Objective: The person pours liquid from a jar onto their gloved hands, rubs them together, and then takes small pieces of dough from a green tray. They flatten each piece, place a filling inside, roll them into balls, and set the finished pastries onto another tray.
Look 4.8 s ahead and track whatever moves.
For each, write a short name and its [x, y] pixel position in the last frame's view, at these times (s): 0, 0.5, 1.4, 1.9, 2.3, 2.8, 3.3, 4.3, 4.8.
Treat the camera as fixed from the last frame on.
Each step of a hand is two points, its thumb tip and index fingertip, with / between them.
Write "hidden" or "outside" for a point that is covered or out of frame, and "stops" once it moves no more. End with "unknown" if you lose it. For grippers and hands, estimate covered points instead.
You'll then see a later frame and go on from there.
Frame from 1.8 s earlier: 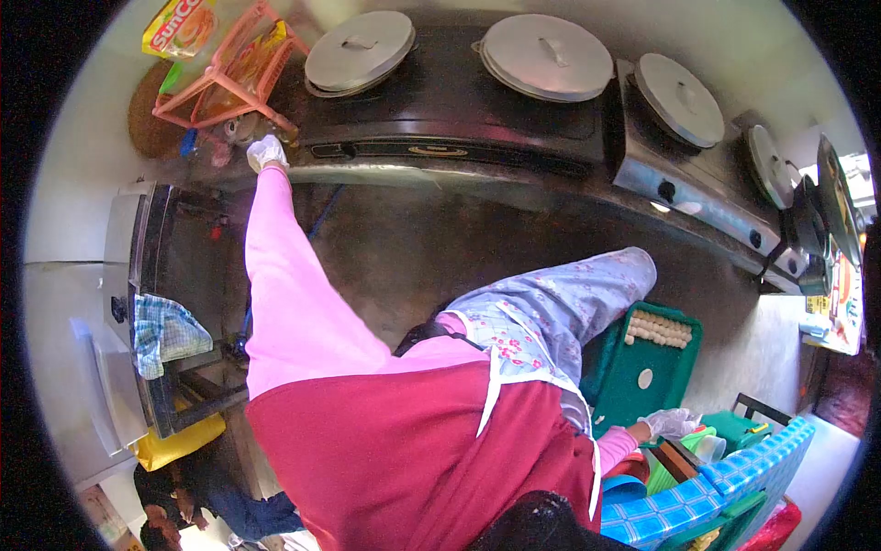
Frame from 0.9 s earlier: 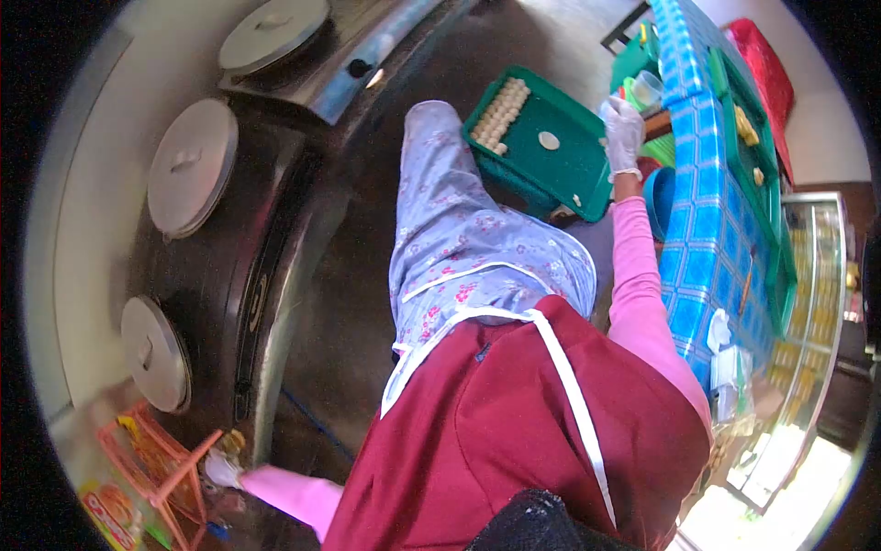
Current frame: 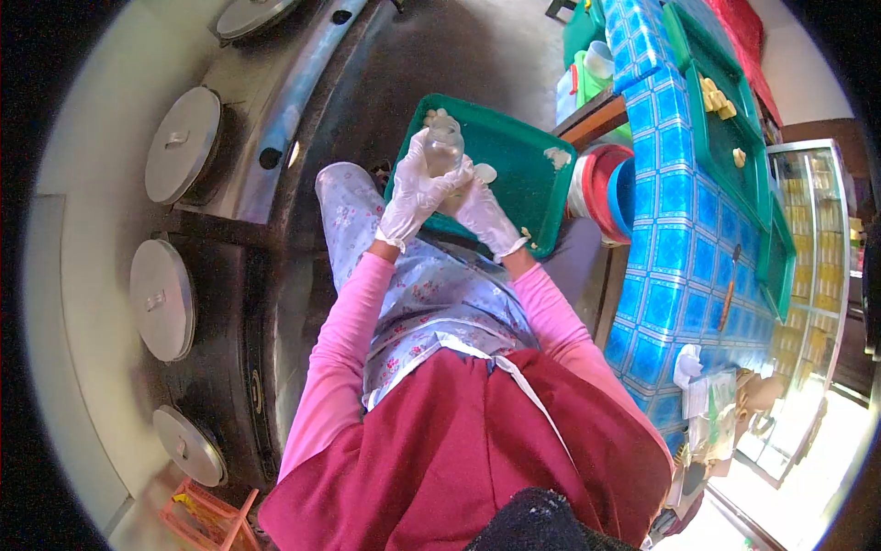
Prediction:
small clear jar of oil: [442, 146] [412, 153] [403, 144] [369, 119] [388, 132] [380, 147] [395, 148] [300, 161] [344, 148]
left hand: [469, 176]/[443, 126] [423, 162]/[426, 133] [416, 141]/[419, 126] [387, 135]/[360, 107] [387, 150]/[377, 111] [390, 141]/[395, 128] [404, 150]/[409, 119] [326, 166]/[288, 144] [364, 161]/[336, 130]
right hand: [437, 190]/[441, 152] [456, 148]/[451, 141] [448, 135]/[447, 134] [410, 156]/[419, 125] [441, 182]/[439, 171] [428, 139]/[420, 136] [436, 135]/[435, 131] [422, 222]/[406, 193] [444, 210]/[436, 191]

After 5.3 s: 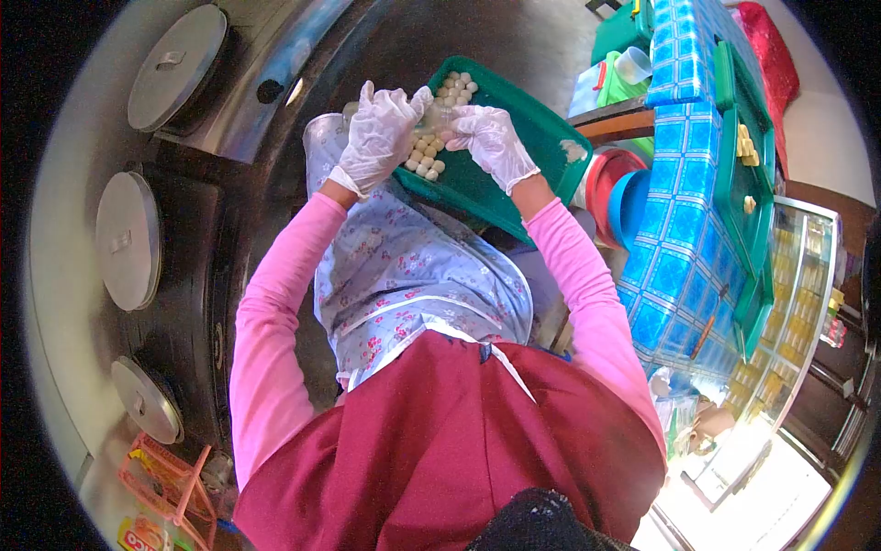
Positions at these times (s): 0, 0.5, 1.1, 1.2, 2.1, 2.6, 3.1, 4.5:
small clear jar of oil: [395, 118] [395, 112] [354, 88] [305, 103] [172, 417] [176, 411] [249, 215] [398, 112]
left hand: [405, 119]/[423, 89] [411, 116]/[433, 85] [386, 108]/[354, 70] [348, 115]/[309, 82] [167, 397]/[159, 409] [171, 387]/[159, 399] [299, 198]/[262, 165] [427, 111]/[437, 90]
right hand: [452, 116]/[448, 113] [453, 116]/[450, 115] [420, 169]/[408, 146] [423, 175]/[407, 151] [454, 120]/[452, 101] [419, 177]/[412, 168] [433, 130]/[433, 118] [459, 119]/[458, 118]

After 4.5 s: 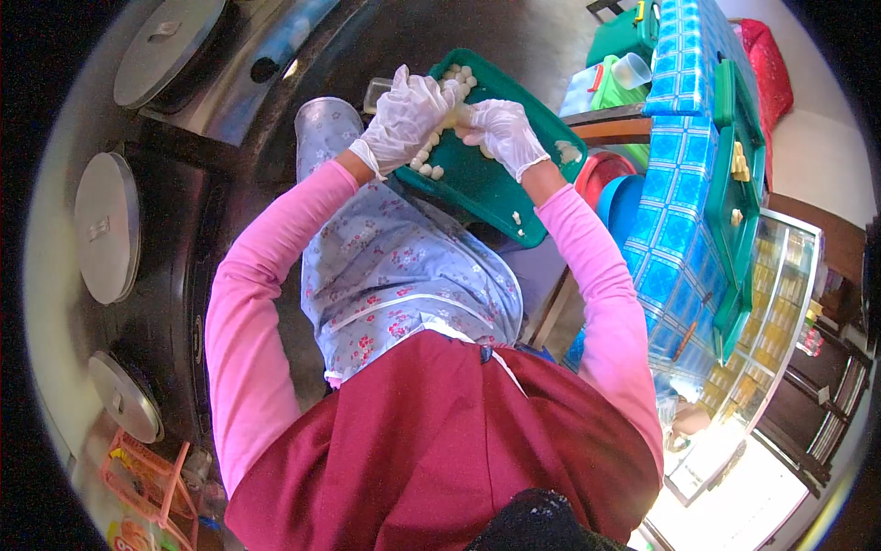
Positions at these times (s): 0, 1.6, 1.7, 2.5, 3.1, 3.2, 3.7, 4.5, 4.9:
small clear jar of oil: [407, 102] [193, 485] [193, 480] [199, 490] [207, 504] [207, 504] hidden hidden hidden
left hand: [433, 103]/[446, 82] [179, 479]/[184, 490] [180, 472]/[185, 483] [192, 439]/[176, 440] [166, 424]/[154, 399] [209, 278]/[216, 247] [519, 139]/[540, 149] [481, 82]/[494, 93] [487, 180]/[496, 145]
right hand: [464, 113]/[462, 112] [477, 136]/[472, 129] [486, 133]/[481, 128] [505, 139]/[506, 125] [508, 178]/[499, 160] [481, 191]/[471, 170] [517, 133]/[502, 124] [478, 170]/[483, 151] [502, 175]/[503, 145]

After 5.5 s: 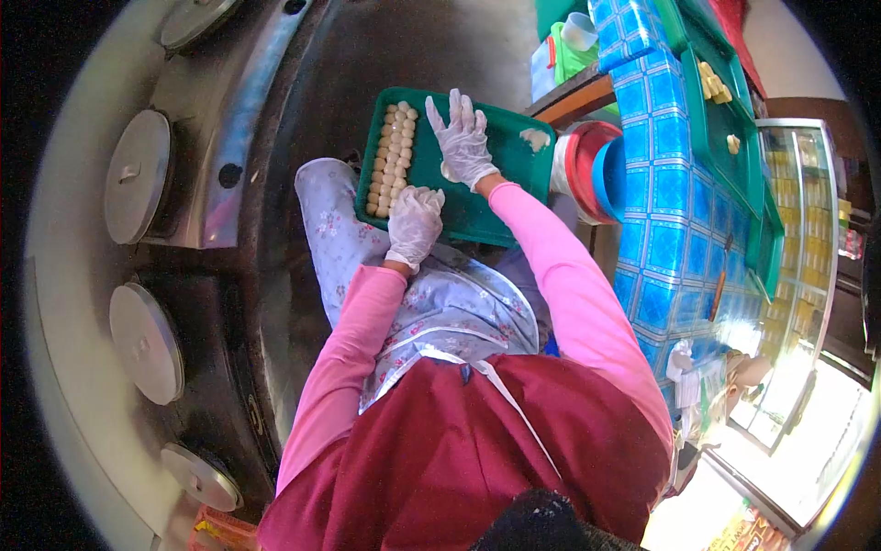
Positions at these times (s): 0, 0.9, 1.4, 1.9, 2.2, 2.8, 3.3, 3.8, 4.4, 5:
flattened piece of pale dough: [450, 169] [458, 170] [460, 169] [460, 168] [462, 170] [457, 169] [456, 168] [453, 166] [452, 173] [474, 176]
piece of yellow filling: hidden hidden hidden hidden [706, 202] [734, 214] [474, 166] [465, 167] [457, 169] [480, 172]
left hand: [437, 204]/[437, 199] [465, 207]/[466, 174] [476, 203]/[472, 159] [474, 204]/[467, 161] [468, 191]/[466, 155] [446, 166]/[441, 167] [448, 167]/[437, 159] [461, 164]/[451, 156] [447, 171]/[445, 165] [468, 164]/[475, 160]
right hand: [448, 134]/[432, 102] [495, 194]/[475, 173] [748, 126]/[742, 123] [701, 181]/[701, 173] [701, 214]/[694, 194] [732, 221]/[735, 205] [468, 170]/[476, 160] [455, 170]/[458, 160] [456, 170]/[458, 163] [490, 164]/[480, 165]

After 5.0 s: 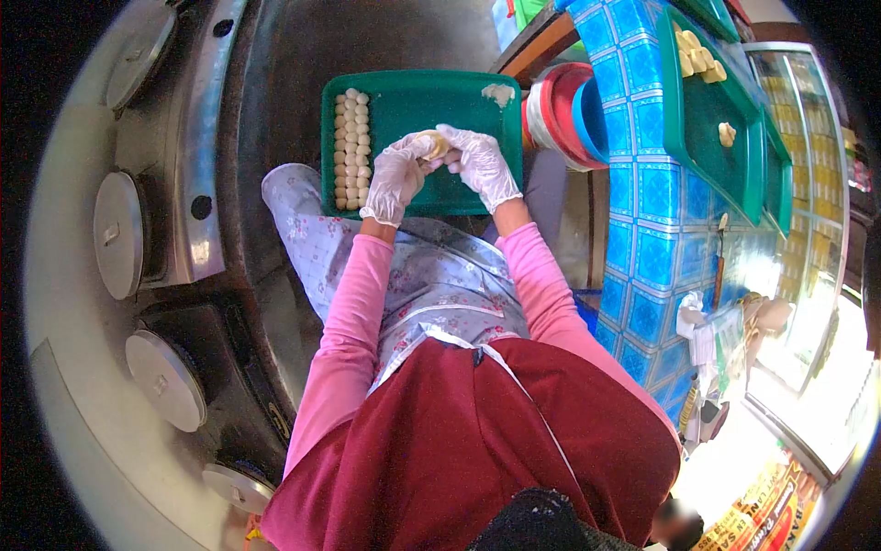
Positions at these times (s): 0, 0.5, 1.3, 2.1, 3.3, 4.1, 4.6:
flattened piece of pale dough: [435, 147] [429, 148] [456, 154] [514, 205] hidden [506, 180] [493, 176]
piece of yellow filling: [438, 143] [429, 144] hidden hidden hidden [507, 176] [494, 172]
left hand: [423, 138]/[431, 132] [425, 147]/[427, 141] [451, 147]/[452, 136] [510, 183]/[522, 177] [523, 196]/[532, 187] [499, 173]/[504, 156] [487, 175]/[491, 163]
right hand: [446, 132]/[438, 136] [441, 165]/[434, 160] [470, 166]/[472, 155] [533, 203]/[528, 186] [545, 193]/[536, 178] [526, 172]/[520, 156] [504, 175]/[498, 164]

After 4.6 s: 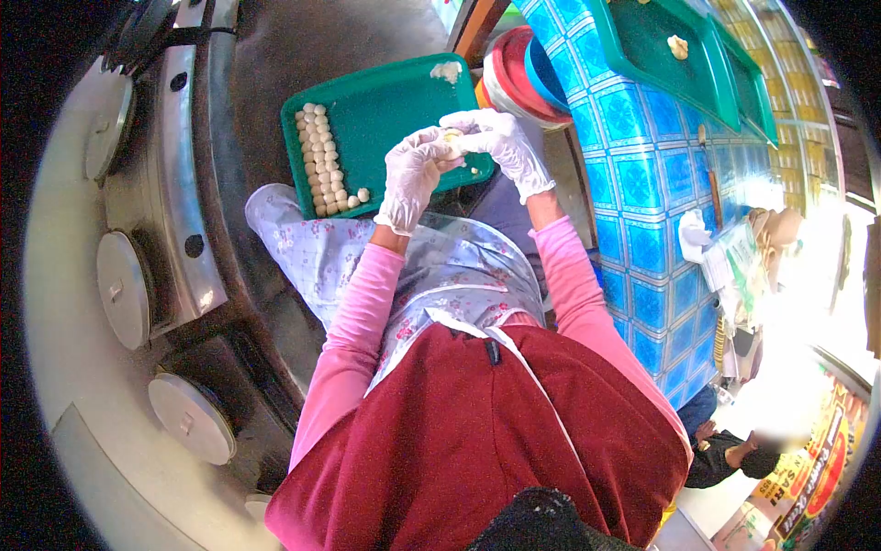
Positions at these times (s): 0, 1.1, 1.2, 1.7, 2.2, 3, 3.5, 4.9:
left hand: [445, 144]/[446, 133] [437, 134]/[445, 133] [438, 134]/[447, 131] [483, 138]/[491, 132] [478, 144]/[489, 138] [467, 116]/[475, 106] [471, 116]/[475, 101] [505, 139]/[508, 117]
right hand: [458, 139]/[452, 130] [474, 157]/[472, 127] [467, 161]/[464, 133] [510, 150]/[500, 137] [511, 144]/[497, 143] [477, 121]/[478, 101] [494, 122]/[483, 100] [514, 133]/[499, 130]

